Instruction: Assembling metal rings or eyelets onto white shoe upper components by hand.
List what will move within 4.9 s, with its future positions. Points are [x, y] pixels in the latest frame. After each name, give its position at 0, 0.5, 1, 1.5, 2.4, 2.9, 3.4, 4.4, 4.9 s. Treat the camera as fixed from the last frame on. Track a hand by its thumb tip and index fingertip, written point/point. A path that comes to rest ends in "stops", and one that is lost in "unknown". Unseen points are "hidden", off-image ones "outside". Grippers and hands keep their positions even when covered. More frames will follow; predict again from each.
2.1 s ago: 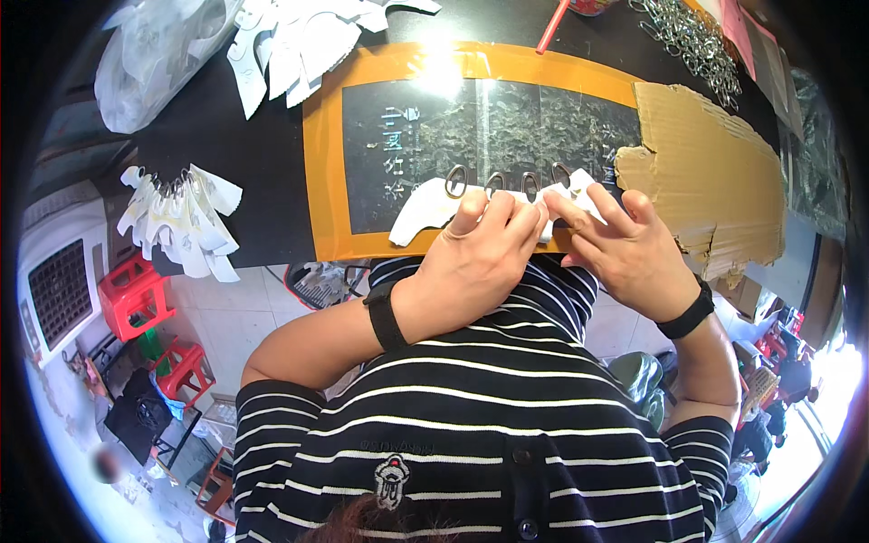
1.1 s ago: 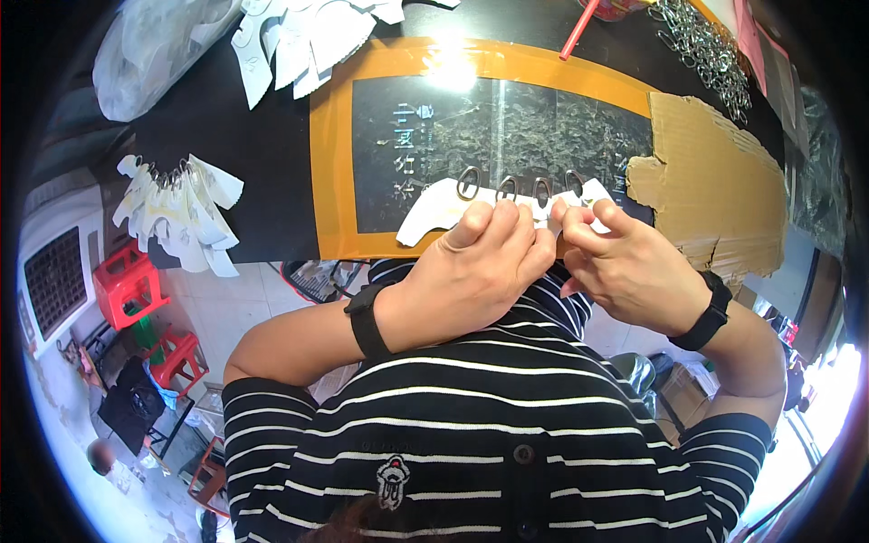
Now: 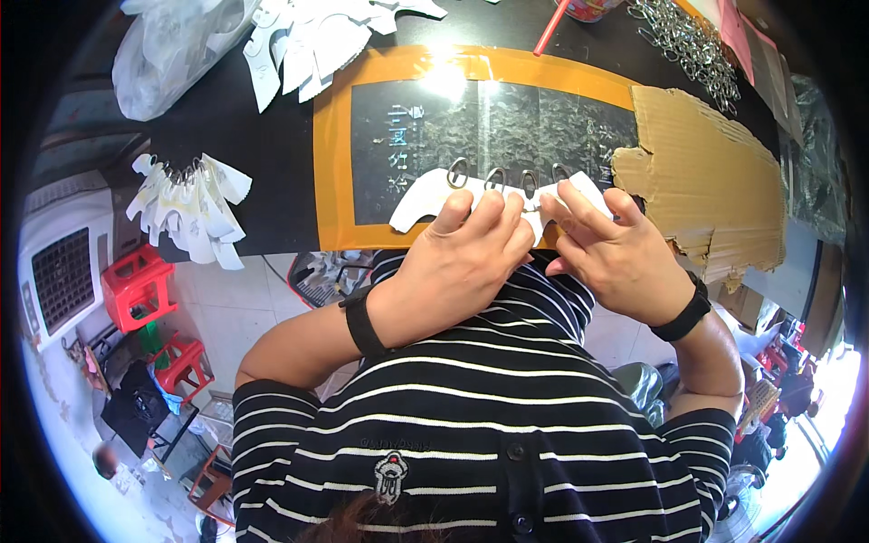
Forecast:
white shoe upper piece with metal rings: [513, 201] [514, 200] [512, 199] [505, 204] [510, 184] [512, 181] [519, 184] [525, 188] [520, 175]
left hand: [510, 255]/[512, 227] [507, 254]/[507, 227] [505, 249]/[509, 224] [440, 224]/[433, 206] [487, 184]/[484, 175] [514, 197]/[510, 206] [517, 202]/[518, 212] [504, 182]/[510, 183] [506, 167]/[513, 171]
right hand: [555, 262]/[561, 226] [548, 263]/[558, 238] [546, 242]/[534, 216] [556, 209]/[546, 197] [530, 159]/[527, 133] [546, 166]/[533, 145] [549, 168]/[541, 158] [531, 158]/[536, 144] [542, 178]/[553, 162]

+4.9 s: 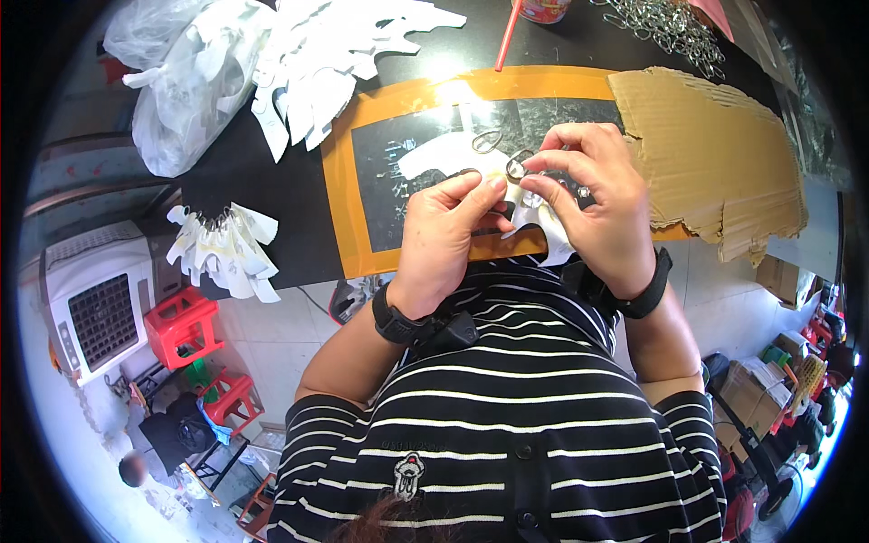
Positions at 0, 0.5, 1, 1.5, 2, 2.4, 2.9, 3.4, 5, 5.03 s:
white shoe upper piece with metal rings: [511, 185] [508, 187] [488, 204] [493, 209] [493, 212] [501, 210] [508, 210] [502, 209] [494, 210] [494, 210]
left hand: [497, 179]/[508, 183] [497, 191]/[512, 186] [481, 225]/[482, 192] [484, 218]/[477, 190] [482, 213]/[479, 191] [479, 209]/[470, 194] [489, 207]/[480, 203] [482, 201]/[471, 200] [474, 198]/[465, 190] [474, 197]/[465, 190]
right hand: [530, 184]/[536, 167] [521, 180]/[528, 170] [497, 197]/[500, 188] [515, 226]/[507, 204] [516, 234]/[510, 219] [533, 251]/[511, 212] [546, 225]/[504, 209] [540, 224]/[503, 211] [536, 230]/[501, 211] [536, 230]/[501, 211]

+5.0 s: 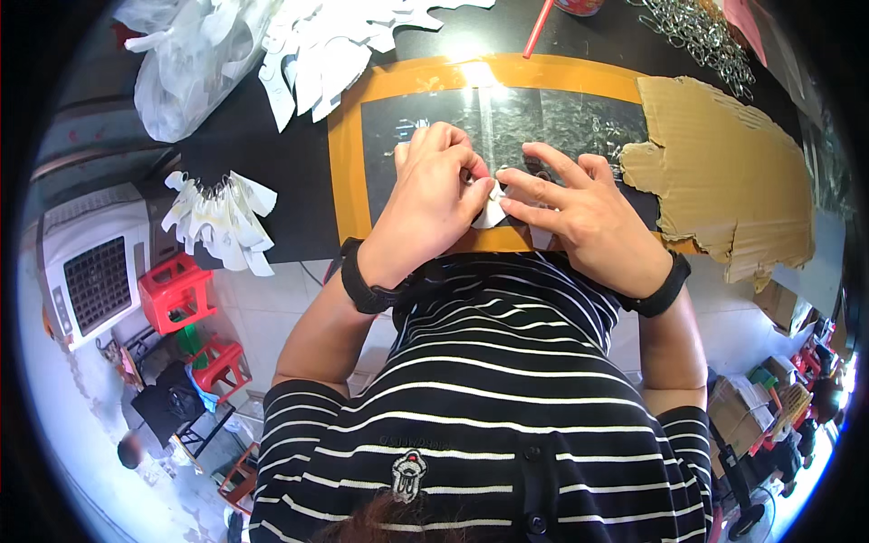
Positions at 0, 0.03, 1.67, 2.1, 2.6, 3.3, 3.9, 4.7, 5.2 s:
white shoe upper piece with metal rings: [502, 201] [502, 200] [520, 202] [516, 203] [515, 202] [518, 203] stops
left hand: [483, 186]/[474, 177] [483, 185]/[474, 177] [470, 243]/[483, 206] [484, 246]/[493, 209] [485, 241]/[499, 195] [483, 237]/[502, 191] [484, 243]/[505, 194] stops
right hand: [543, 226]/[510, 203] [544, 226]/[510, 203] [563, 204]/[547, 181] [515, 194]/[528, 195] [513, 207]/[524, 208] [514, 206]/[527, 210] [524, 191]/[540, 192] [531, 200]/[543, 197] [549, 250]/[554, 234]

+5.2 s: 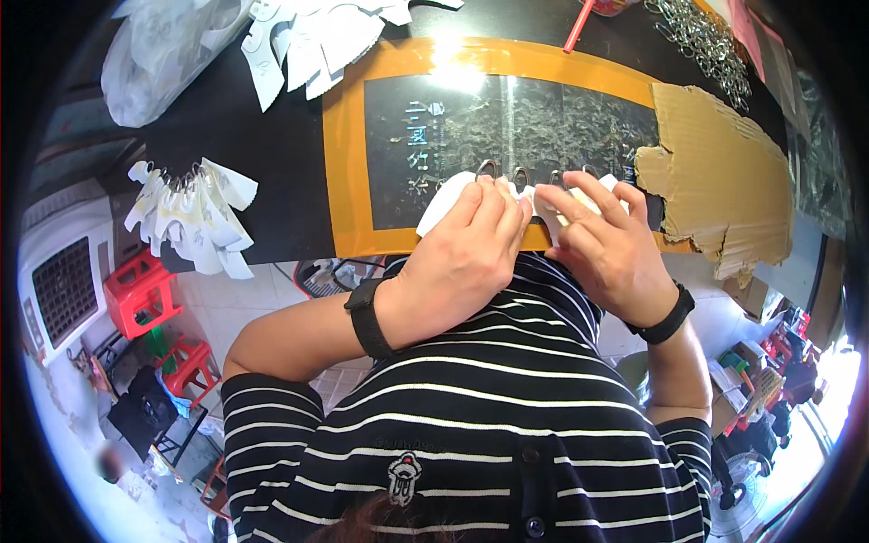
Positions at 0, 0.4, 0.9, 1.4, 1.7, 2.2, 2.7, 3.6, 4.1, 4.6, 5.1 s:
white shoe upper piece with metal rings: [534, 200] [532, 200] [530, 200] [531, 199] [535, 211] [549, 184] [531, 183] [545, 183] [548, 194] [553, 199] [549, 192]
left hand: [491, 245]/[515, 193] [493, 244]/[515, 194] [493, 245]/[506, 212] [480, 225]/[508, 195] [473, 233]/[503, 234] [472, 188]/[486, 138] [516, 190]/[512, 180] [540, 179]/[539, 163] [546, 192]/[547, 173] [550, 213]/[550, 180] [534, 182]/[536, 169]
right hand: [556, 248]/[564, 232] [566, 256]/[561, 221] [556, 261]/[556, 230] [542, 182]/[542, 158] [536, 179]/[533, 162] [582, 183]/[588, 103] [547, 177]/[542, 147] [554, 158]/[566, 161] [557, 161]/[568, 161] [561, 164]/[560, 170] [556, 173]/[554, 176]

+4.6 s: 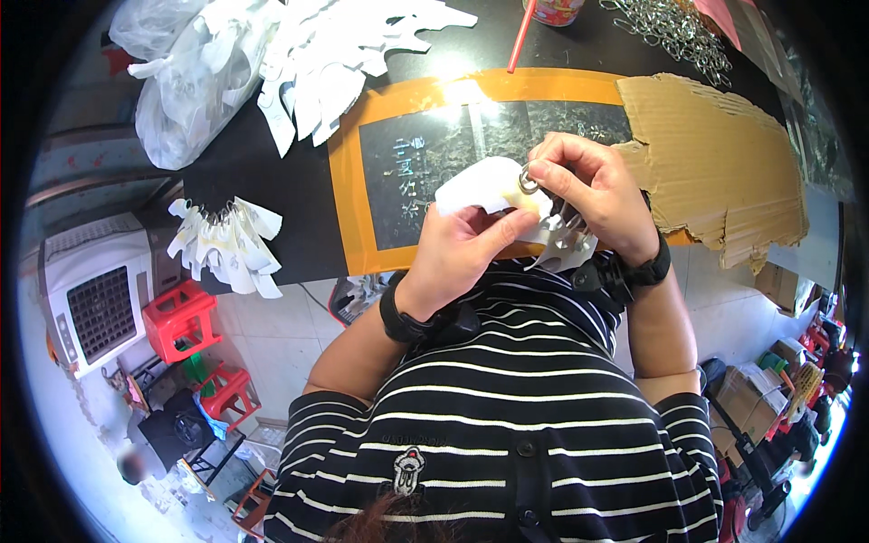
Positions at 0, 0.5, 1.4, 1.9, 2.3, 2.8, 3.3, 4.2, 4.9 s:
white shoe upper piece with metal rings: [530, 206] [525, 201] [530, 201] [525, 198] [525, 198] [521, 201] [492, 214] [499, 216] [504, 218]
left hand: [528, 220]/[527, 190] [507, 194]/[513, 182] [511, 194]/[517, 178] [506, 188]/[506, 163] [508, 187]/[511, 165] [506, 189]/[512, 167] [458, 227]/[453, 212] [467, 246]/[478, 206] [482, 202]/[473, 200]
right hand: [529, 173]/[535, 180] [526, 182]/[531, 187] [535, 189]/[539, 185] [532, 191]/[548, 181] [531, 177]/[547, 166] [523, 181]/[527, 170] [492, 196]/[494, 196] [510, 228]/[499, 210] [526, 240]/[502, 207]

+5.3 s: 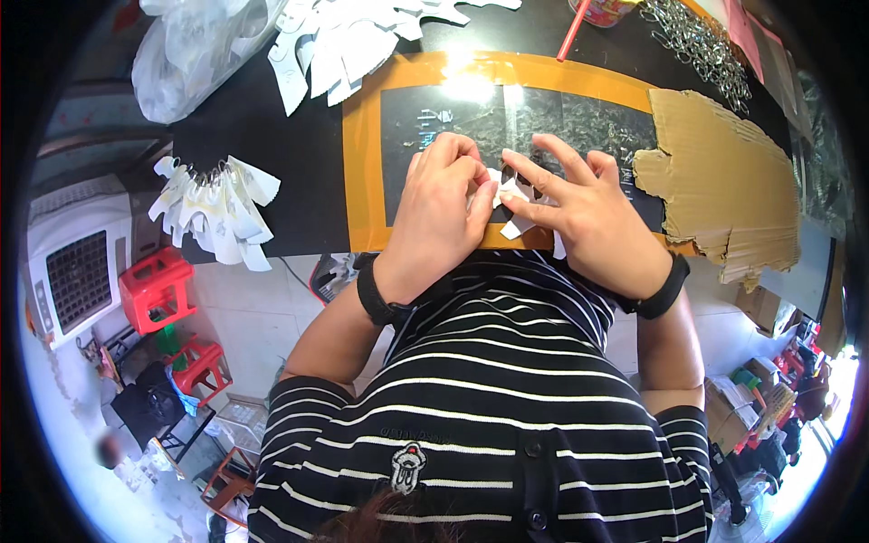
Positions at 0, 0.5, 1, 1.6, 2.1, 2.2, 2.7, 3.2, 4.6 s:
white shoe upper piece with metal rings: [523, 204] [521, 204] [517, 204] [509, 201] [519, 210] [518, 210] [537, 223] stops
left hand: [490, 187]/[480, 182] [487, 178]/[474, 174] [478, 174]/[463, 169] [472, 167]/[457, 146] [472, 198]/[466, 187] [464, 200]/[466, 187] [478, 254]/[500, 223] [482, 258]/[504, 224] [483, 264]/[506, 223]
right hand: [543, 222]/[517, 191] [545, 220]/[512, 199] [545, 222]/[509, 202] [532, 218]/[503, 197] [565, 218]/[513, 202] [561, 225]/[511, 210] [561, 210]/[556, 190] [521, 204]/[534, 204] [544, 229]/[521, 197]

